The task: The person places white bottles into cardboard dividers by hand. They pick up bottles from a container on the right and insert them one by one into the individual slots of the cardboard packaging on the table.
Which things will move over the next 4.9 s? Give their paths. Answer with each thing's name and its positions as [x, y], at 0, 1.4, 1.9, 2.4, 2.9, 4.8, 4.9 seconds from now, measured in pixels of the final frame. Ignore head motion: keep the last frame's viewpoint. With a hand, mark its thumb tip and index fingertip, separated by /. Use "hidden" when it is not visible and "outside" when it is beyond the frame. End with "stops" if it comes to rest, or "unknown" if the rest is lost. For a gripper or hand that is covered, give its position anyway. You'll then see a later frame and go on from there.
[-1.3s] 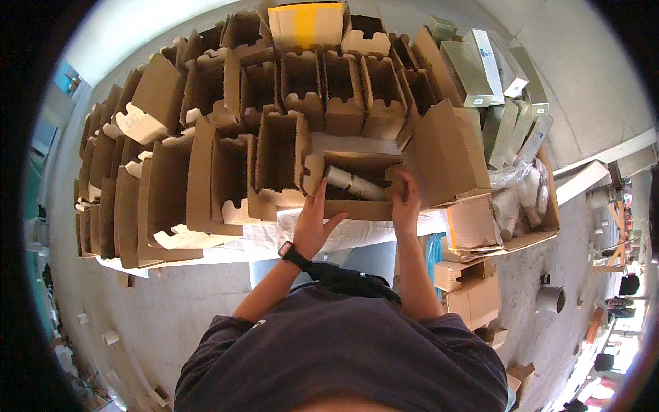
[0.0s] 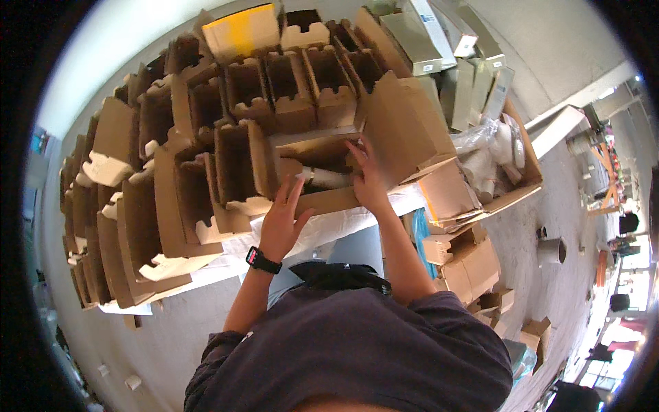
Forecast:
small cardboard box with white bottle inside: [319, 173] [326, 181] [324, 183] [324, 192] stops
left hand: [313, 211]/[302, 176] [317, 212]/[283, 179] [315, 215]/[282, 179] [314, 223]/[281, 190] unknown
right hand: [362, 175]/[348, 143] [377, 184]/[360, 162] [361, 200]/[360, 164] [352, 202]/[366, 168] [364, 203]/[355, 194] [363, 205]/[362, 175] [362, 207]/[363, 175]

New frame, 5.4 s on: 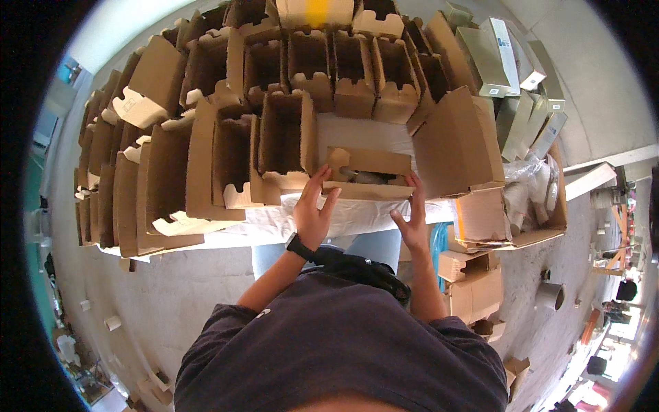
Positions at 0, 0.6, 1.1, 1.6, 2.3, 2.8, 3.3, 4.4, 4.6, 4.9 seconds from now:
small cardboard box with white bottle inside: [368, 175] [363, 177] [364, 179] [363, 179] [361, 199] [368, 197] [368, 192] [366, 188] stops
open brown cardboard box: [417, 37] [417, 37] [417, 37] [417, 37] [422, 35] [417, 37] [419, 36] [417, 20] [424, 34] [419, 31]
left hand: [336, 191]/[326, 170] [335, 190]/[329, 173] [336, 201]/[336, 180] [336, 211]/[335, 182] [336, 230]/[333, 203] [338, 228]/[336, 201] [338, 224]/[334, 194] [338, 222]/[334, 190] stops
right hand: [389, 208]/[409, 177] [395, 191]/[388, 177] [376, 208]/[367, 167] [376, 206]/[362, 165] [443, 42]/[438, 40] [435, 58]/[437, 61] [440, 52]/[441, 53] [439, 22]/[442, 17] [442, 42]/[444, 38] [415, 37]/[411, 19]

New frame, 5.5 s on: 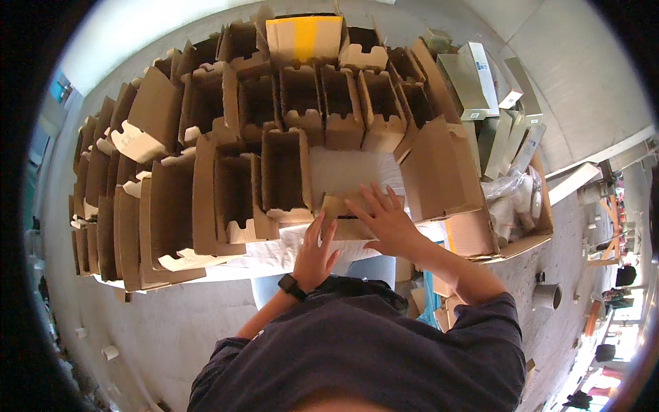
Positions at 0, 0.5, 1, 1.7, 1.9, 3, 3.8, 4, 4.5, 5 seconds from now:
small cardboard box with white bottle inside: [356, 216] [398, 179] [431, 42] [412, 52] stops
empty cardboard box with notched flaps: [381, 109] [381, 109] [381, 109] [381, 109] [381, 109] [382, 108] [380, 198] [361, 208] [360, 206] [358, 201]
left hand: [337, 250]/[334, 220] [327, 260]/[324, 238] [330, 255]/[331, 246] [330, 259]/[331, 250] [329, 258]/[330, 249] [332, 252]/[331, 243] [287, 289]/[287, 283] [252, 333]/[256, 336] [251, 347]/[257, 350] [249, 350]/[256, 354]
right hand: [368, 245]/[350, 203] [417, 218]/[428, 148] [420, 31]/[442, 23] [397, 36]/[423, 25] [400, 15]/[424, 5] [381, 138]/[381, 129] [378, 242]/[391, 218] [377, 249]/[381, 227] [387, 237]/[379, 216] [385, 238]/[379, 213]

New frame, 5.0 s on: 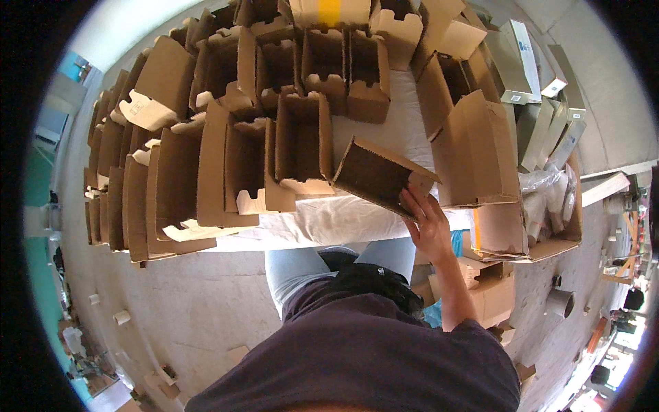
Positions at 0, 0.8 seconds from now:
left hand: [257, 321]/[264, 326] [256, 340]/[267, 345]

